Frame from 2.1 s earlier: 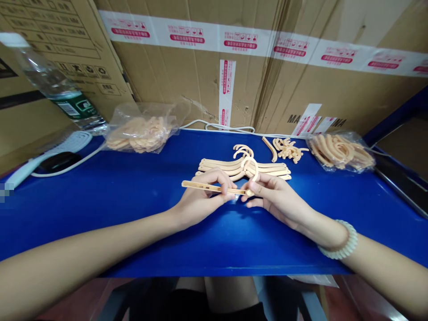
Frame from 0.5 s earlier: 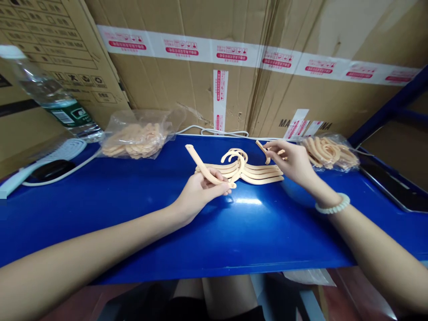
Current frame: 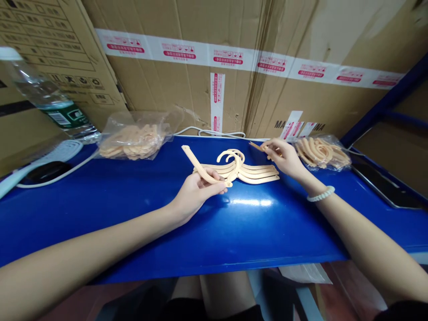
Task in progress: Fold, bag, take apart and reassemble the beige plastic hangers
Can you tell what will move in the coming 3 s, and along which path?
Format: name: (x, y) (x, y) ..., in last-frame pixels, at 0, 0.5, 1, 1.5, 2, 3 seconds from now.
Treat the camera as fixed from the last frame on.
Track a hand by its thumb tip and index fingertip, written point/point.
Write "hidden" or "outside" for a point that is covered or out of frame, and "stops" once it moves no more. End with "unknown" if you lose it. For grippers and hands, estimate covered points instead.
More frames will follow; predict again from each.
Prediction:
beige plastic hanger with hook: (225, 184) (225, 183) (228, 188) (229, 190) (229, 191) (237, 181)
beige plastic hanger arm: (261, 149) (254, 147) (255, 166) (256, 170) (256, 166) (260, 187)
left hand: (230, 186)/(218, 180) (230, 186)/(220, 180) (232, 193)/(218, 186) (231, 197)/(219, 187) (233, 195)/(223, 192) (211, 182)/(203, 177)
right hand: (265, 149)/(261, 149) (260, 157)/(261, 157) (239, 188)/(238, 181) (236, 194)/(235, 190) (234, 193)/(234, 189) (277, 187)/(279, 183)

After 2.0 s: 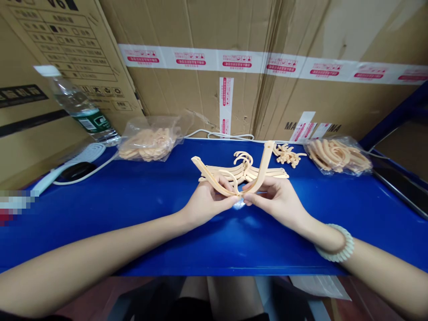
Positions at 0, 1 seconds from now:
beige plastic hanger with hook: (237, 194) (245, 184)
beige plastic hanger arm: (263, 169) (268, 191)
left hand: (241, 198)/(230, 195) (218, 185)/(211, 179)
right hand: (241, 196)/(242, 192) (287, 192)/(289, 187)

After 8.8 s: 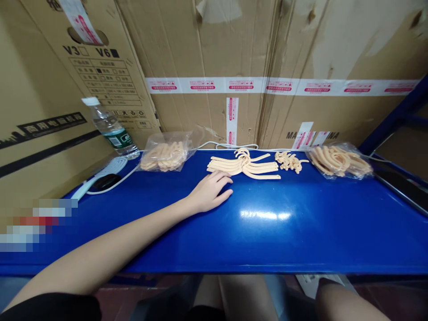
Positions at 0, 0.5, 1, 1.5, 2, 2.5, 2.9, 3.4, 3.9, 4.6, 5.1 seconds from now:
small curved beige hanger extension: hidden hidden hidden hidden hidden (288, 171) (283, 178) (280, 188) (283, 175) (289, 162) (285, 166)
left hand: (231, 190)/(233, 185) (231, 190)/(233, 184) (231, 190)/(233, 184) (231, 190)/(232, 182) (227, 187)/(231, 186) (228, 186)/(232, 185) (226, 182)/(233, 177) (226, 182)/(234, 175) (225, 180)/(233, 174) stops

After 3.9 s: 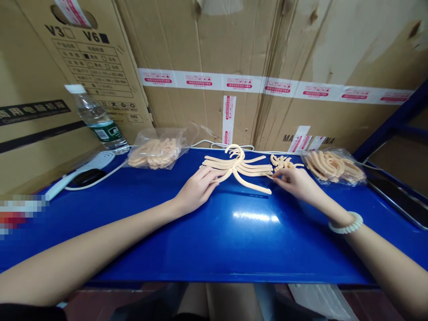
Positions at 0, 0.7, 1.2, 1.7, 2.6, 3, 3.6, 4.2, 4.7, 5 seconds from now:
beige plastic hanger with hook: (233, 170) (232, 168) (232, 168) (233, 171) (232, 169) (232, 168) (231, 166) (237, 190) (236, 182) (236, 177)
beige plastic hanger arm: (251, 185) (251, 181) (251, 180) (251, 181) (251, 178) (251, 179) (253, 170) (258, 197) (258, 188) (257, 184)
small curved beige hanger extension: (278, 177) (284, 165) (280, 169) (278, 169) (283, 163) (283, 164) (295, 159) (296, 195) (292, 189) (290, 186)
left hand: (217, 181)/(226, 175) (216, 178)/(225, 172) (216, 178)/(225, 172) (217, 179)/(227, 174) (216, 178)/(225, 173) (216, 179)/(224, 173) (215, 179)/(219, 173) (218, 191)/(220, 193) (208, 183)/(221, 185) (208, 184)/(223, 180)
right hand: (274, 178)/(273, 182) (274, 176)/(276, 169) (271, 177)/(272, 178) (267, 178)/(274, 179) (270, 176)/(277, 175) (268, 175)/(276, 176) (289, 159)/(286, 158) (293, 197)/(294, 194) (288, 189)/(292, 188) (289, 185)/(291, 185)

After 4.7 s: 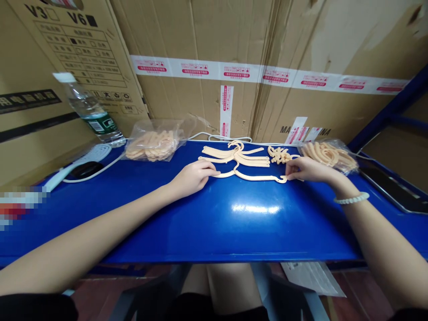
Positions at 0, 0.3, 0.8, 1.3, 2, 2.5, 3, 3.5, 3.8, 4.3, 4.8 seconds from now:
beige plastic hanger with hook: (234, 158) (234, 158) (234, 158) (234, 158) (234, 158) (234, 158) (234, 158) (234, 158) (235, 157) (237, 151) (244, 154)
left hand: (208, 174)/(220, 176) (207, 175)/(222, 171) (210, 175)/(221, 171) (209, 175)/(223, 173) (206, 171)/(208, 171) (201, 163)/(205, 162) (208, 167)/(211, 168) (210, 168)/(212, 169) (210, 168)/(213, 169) (207, 162)/(214, 163) (213, 166)/(216, 162)
right hand: (285, 178)/(289, 178) (286, 175)/(288, 175) (261, 173)/(252, 169) (257, 174)/(252, 165) (283, 176)/(283, 174) (285, 165)/(283, 166) (286, 158)/(278, 159) (281, 161)/(272, 161) (276, 163)/(268, 164) (267, 167)/(259, 164) (267, 167)/(267, 171)

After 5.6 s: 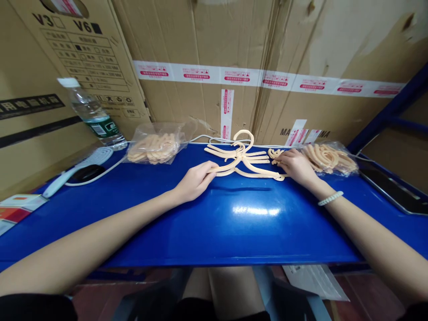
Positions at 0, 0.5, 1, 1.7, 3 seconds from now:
beige plastic hanger with hook: (241, 157) (236, 153) (232, 153) (236, 155) (233, 152)
small curved beige hanger extension: (278, 159) (297, 155) (300, 142) (285, 154) (300, 142)
left hand: (216, 172)/(219, 172) (213, 168)/(215, 168) (211, 167)/(214, 165) (212, 167)/(214, 167) (210, 166)/(213, 164)
right hand: (277, 162)/(272, 162) (298, 141)/(298, 143) (282, 154)/(285, 151) (275, 159)/(276, 161) (292, 146)/(287, 143)

